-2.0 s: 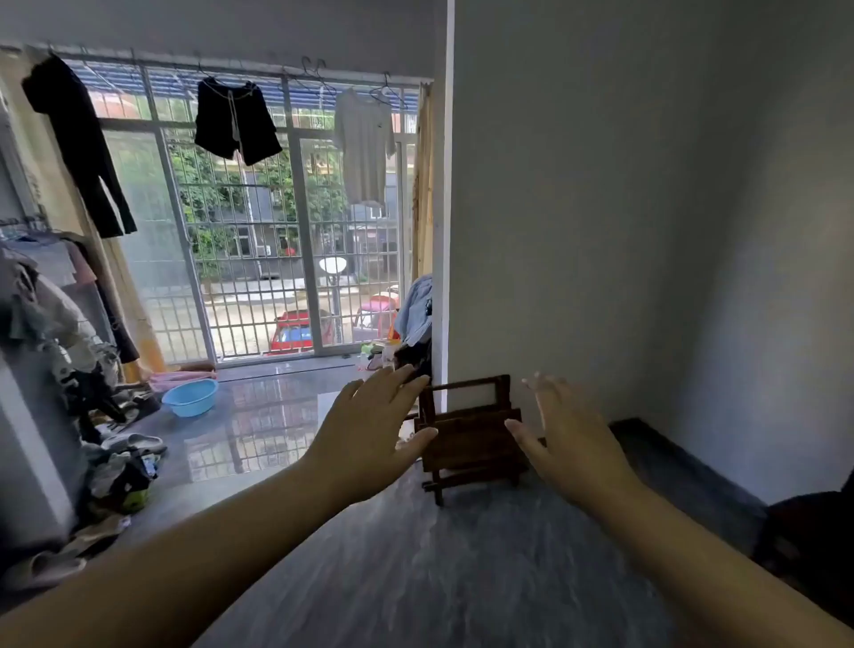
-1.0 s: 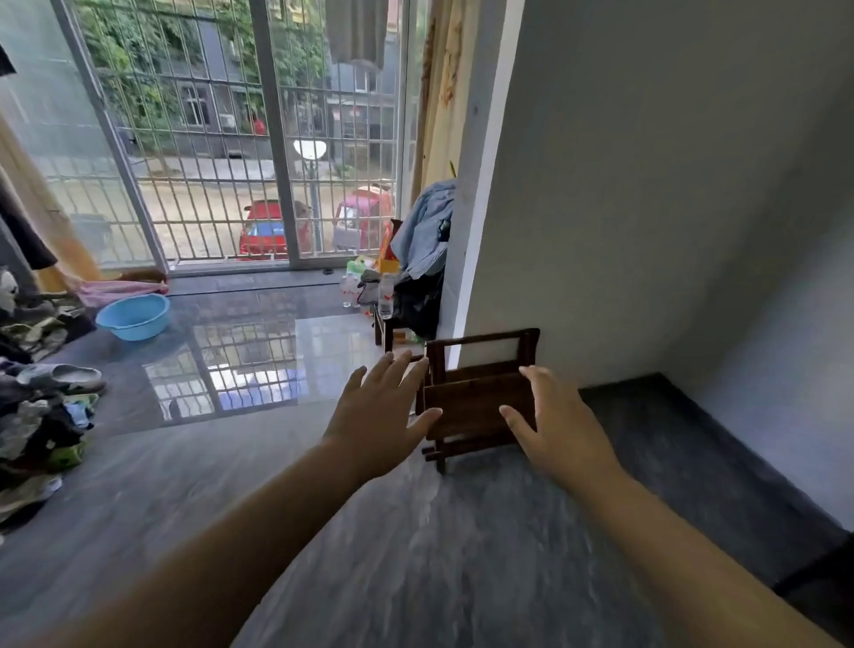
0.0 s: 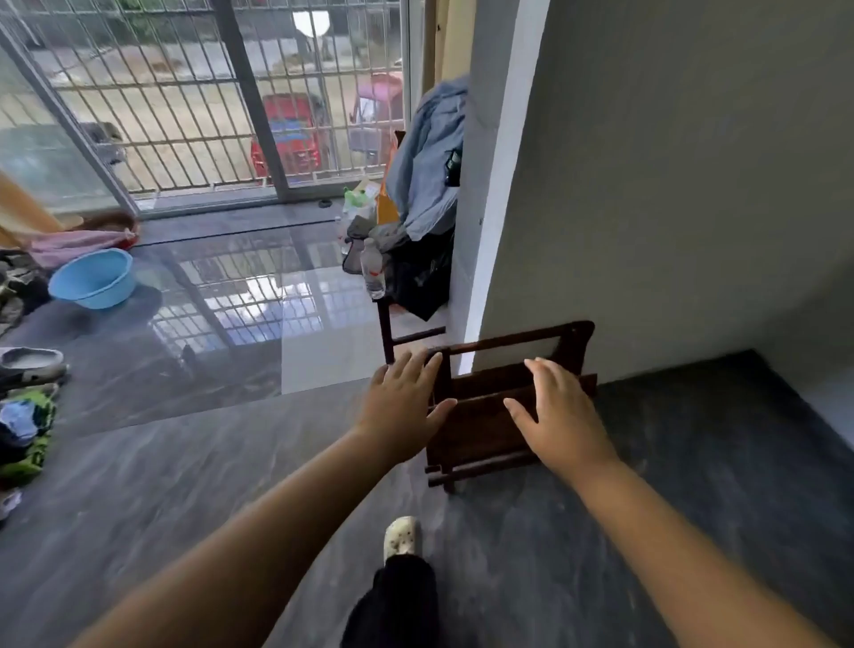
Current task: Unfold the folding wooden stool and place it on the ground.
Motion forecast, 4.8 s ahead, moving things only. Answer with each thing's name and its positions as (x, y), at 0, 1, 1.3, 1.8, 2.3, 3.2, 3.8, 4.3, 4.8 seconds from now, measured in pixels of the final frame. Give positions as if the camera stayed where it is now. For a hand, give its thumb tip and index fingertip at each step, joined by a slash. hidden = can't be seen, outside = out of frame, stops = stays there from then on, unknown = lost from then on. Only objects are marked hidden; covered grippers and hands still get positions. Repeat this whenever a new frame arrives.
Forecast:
folding wooden stool: (496, 408) (496, 408) (527, 394) (531, 401) (545, 415) (556, 436) (499, 498) (447, 608) outside
left hand: (453, 394)/(439, 345) (445, 349)/(437, 328) (445, 356)/(440, 336) (435, 372)/(438, 355) (449, 408)/(451, 388) (461, 451)/(463, 427) (425, 639)/(418, 611) outside outside
right hand: (507, 396)/(528, 355) (454, 351)/(459, 333) (452, 357)/(454, 338) (458, 367)/(455, 351) (481, 382)/(493, 377) (501, 427)/(504, 431) (452, 567)/(452, 566) outside outside

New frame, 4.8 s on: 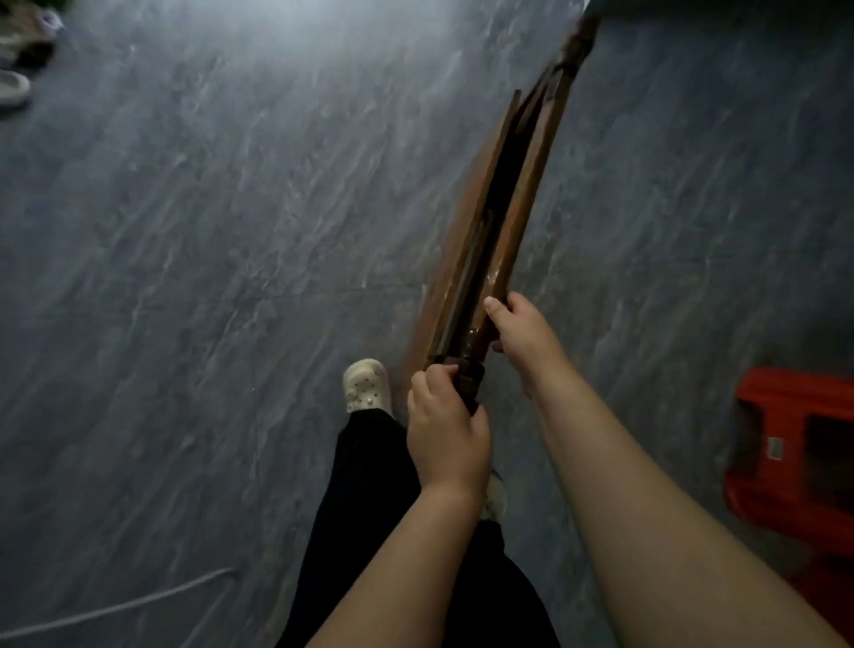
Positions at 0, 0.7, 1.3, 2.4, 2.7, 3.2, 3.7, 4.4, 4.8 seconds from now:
folding wooden stool: (491, 220) (412, 321) (428, 305) (325, 316) (196, 322) (174, 344) (245, 343) (251, 357) (249, 379)
left hand: (481, 399)/(456, 375) (449, 519)/(428, 486) (402, 389)/(436, 372) (295, 366)/(309, 364) (261, 367)/(226, 368) (235, 365)/(203, 366) (259, 354)/(214, 360) (265, 373)/(215, 390) (274, 401)/(227, 408)
right hand: (487, 298)/(478, 300) (438, 396)/(428, 388) (429, 402)/(422, 383) (406, 400)/(397, 396) (360, 403)/(355, 399) (384, 373)/(369, 372) (448, 391)/(422, 378) (446, 381)/(437, 379) (426, 404)/(418, 392)

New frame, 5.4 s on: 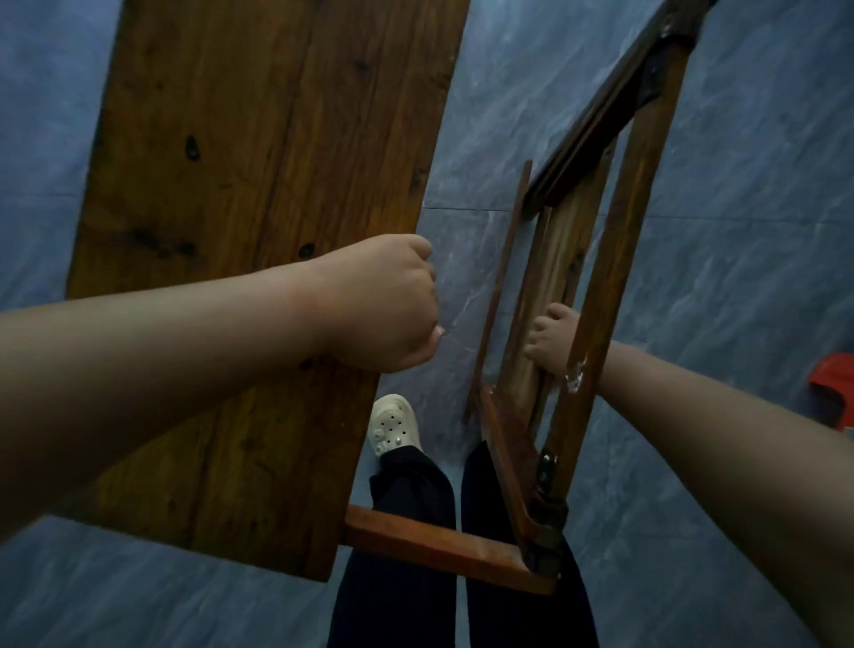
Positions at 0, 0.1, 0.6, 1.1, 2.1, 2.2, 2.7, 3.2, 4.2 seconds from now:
folding wooden stool: (387, 287) (404, 288) (447, 276) (579, 303) (605, 309) (602, 309) (571, 300) (525, 296) (541, 300)
left hand: (449, 330)/(386, 321) (465, 334)/(399, 327) (485, 337)/(413, 329) (497, 361)/(426, 348) (482, 358)/(403, 354) (479, 356)/(399, 352) (446, 355)/(367, 352) (389, 350)/(313, 345) (502, 368)/(436, 364)
right hand: (557, 369)/(564, 377) (551, 375)/(569, 391) (655, 410)/(642, 385) (790, 507)/(768, 426) (777, 458)/(833, 440) (771, 456)/(833, 441) (742, 454)/(809, 440) (652, 433)/(750, 431) (589, 390)/(650, 380)

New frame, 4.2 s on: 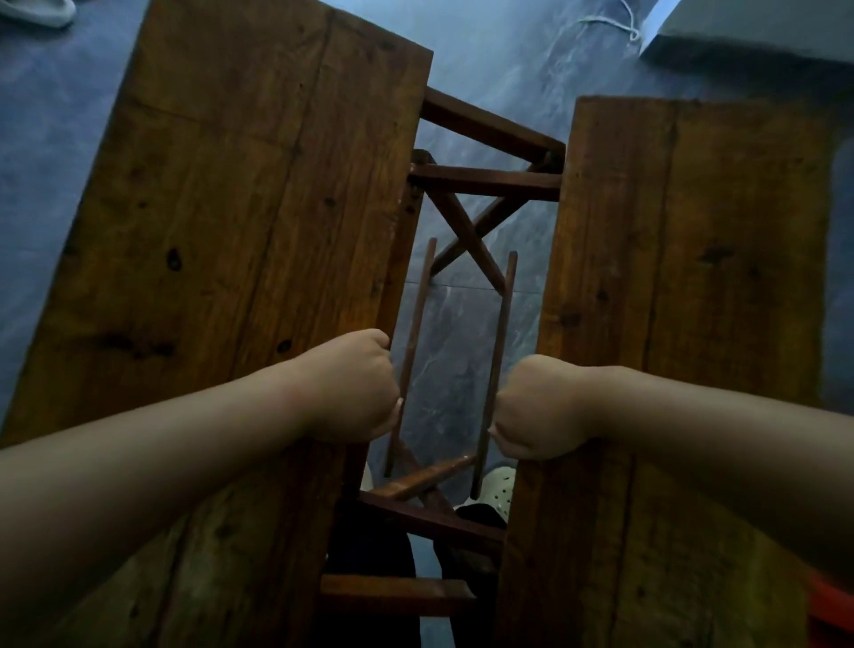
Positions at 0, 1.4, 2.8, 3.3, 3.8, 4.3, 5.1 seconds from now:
folding wooden stool: (447, 361) (546, 320) (532, 322) (523, 327) (515, 336) (519, 336) (480, 305)
left hand: (415, 412)/(366, 407) (555, 381)/(507, 390) (554, 353)/(522, 360) (541, 361)/(518, 363) (478, 398)/(483, 348) (428, 393)/(350, 363) (380, 329)/(319, 293)
right hand: (481, 431)/(529, 425) (590, 391)/(635, 386) (554, 346)/(571, 353) (545, 358)/(539, 356) (577, 395)/(558, 351) (610, 377)/(668, 339) (566, 358)/(642, 349)

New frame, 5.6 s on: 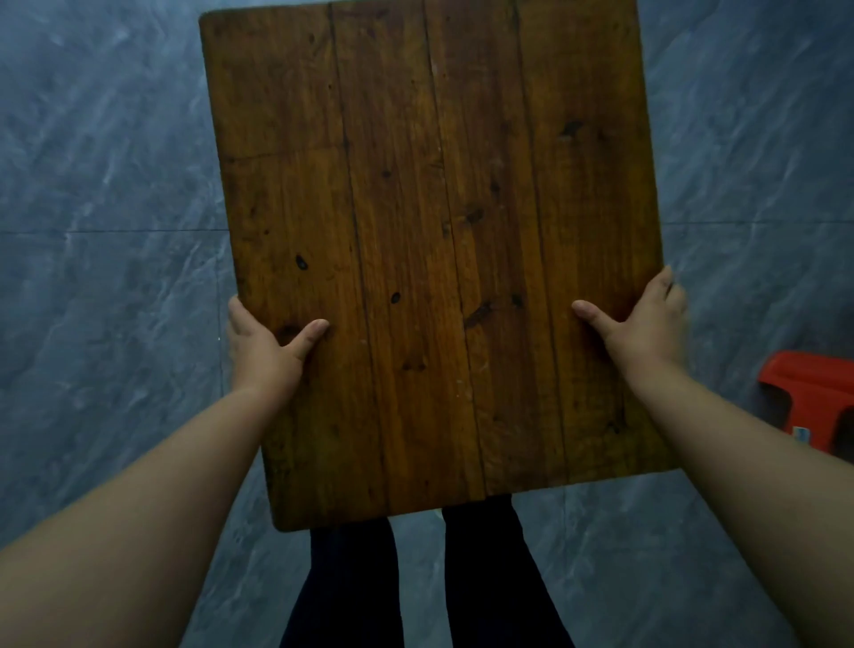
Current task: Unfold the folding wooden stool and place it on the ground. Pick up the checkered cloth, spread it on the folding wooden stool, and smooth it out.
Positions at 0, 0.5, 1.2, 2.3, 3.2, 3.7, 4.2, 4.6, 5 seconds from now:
folding wooden stool: (454, 247) (156, 251) stops
left hand: (324, 316)/(234, 287) (413, 405)/(382, 308) unknown
right hand: (574, 297)/(671, 263) (458, 387)/(506, 301) unknown

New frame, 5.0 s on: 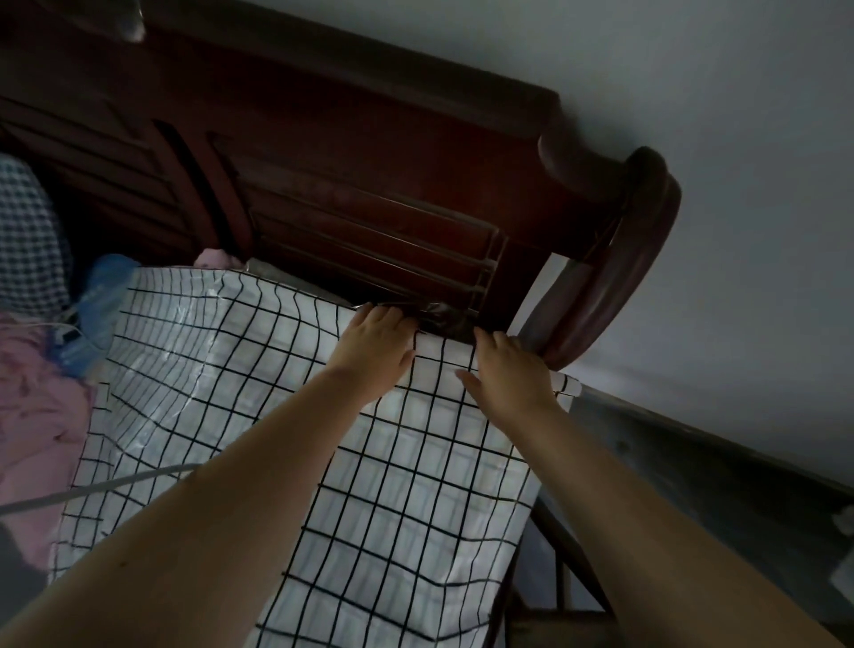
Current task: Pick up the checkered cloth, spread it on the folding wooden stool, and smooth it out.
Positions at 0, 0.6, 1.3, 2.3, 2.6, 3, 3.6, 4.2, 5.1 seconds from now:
white checkered cloth: (314, 454) (307, 497) outside hidden hidden hidden hidden hidden hidden
left hand: (413, 347)/(415, 316) (341, 422)/(352, 389) unknown
right hand: (457, 363)/(476, 331) (493, 478)/(476, 463) unknown

